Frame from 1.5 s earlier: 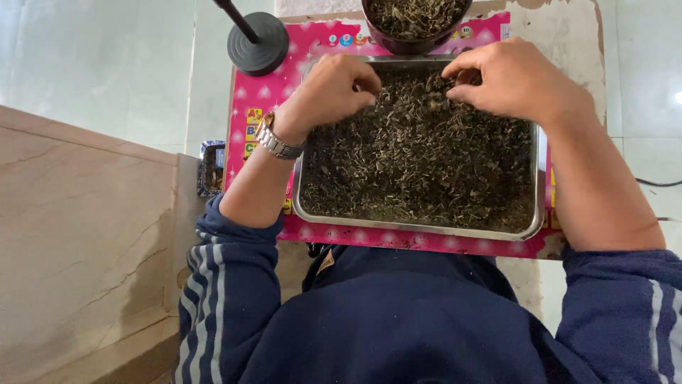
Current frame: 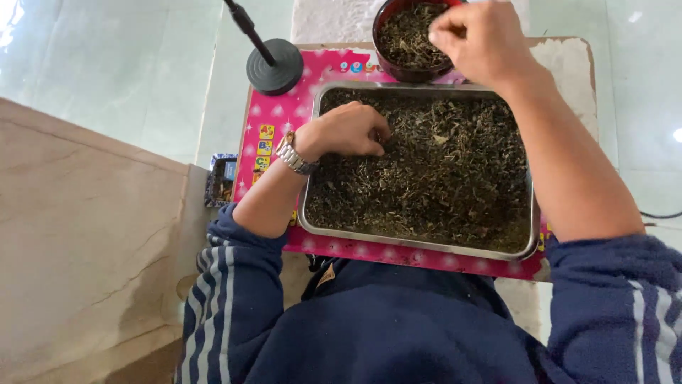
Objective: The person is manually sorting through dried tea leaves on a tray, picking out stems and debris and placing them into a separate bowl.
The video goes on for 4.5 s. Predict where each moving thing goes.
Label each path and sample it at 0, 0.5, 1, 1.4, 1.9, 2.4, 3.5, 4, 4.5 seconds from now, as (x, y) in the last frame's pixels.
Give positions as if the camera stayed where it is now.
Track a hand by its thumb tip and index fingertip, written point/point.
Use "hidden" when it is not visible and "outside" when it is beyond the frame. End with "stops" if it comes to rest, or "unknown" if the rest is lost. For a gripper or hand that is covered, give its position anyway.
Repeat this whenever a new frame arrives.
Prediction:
pale leaf fragment: hidden hidden hidden hidden hidden hidden (429, 127) (427, 129) (416, 140)
left hand: (382, 154)/(389, 139) (385, 187)/(399, 146) (377, 130)/(384, 129) (379, 112)/(379, 116) (388, 115)/(385, 115) (404, 35)/(408, 49) (391, 133)/(390, 131) (404, 23)/(398, 42) (385, 150)/(389, 148)
right hand: (432, 35)/(432, 33) (430, 197)/(428, 132) (461, 131)/(449, 111) (414, 154)/(414, 138) (418, 152)/(421, 142) (427, 142)/(425, 130) (437, 138)/(437, 131) (434, 142)/(430, 131) (426, 157)/(430, 139)

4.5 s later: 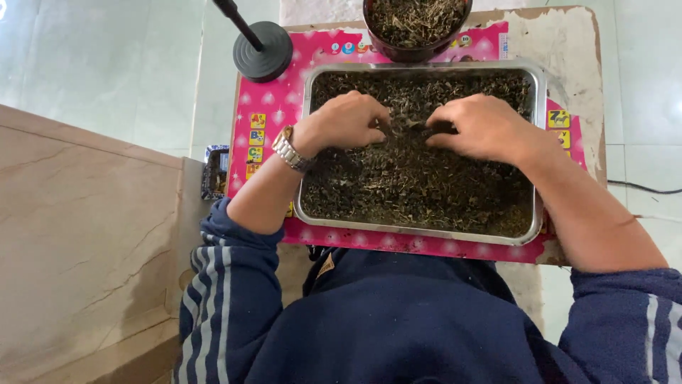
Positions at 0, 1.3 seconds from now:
pale leaf fragment: (413, 124) (395, 111)
right hand: (424, 142)/(429, 122) (437, 121)/(440, 116)

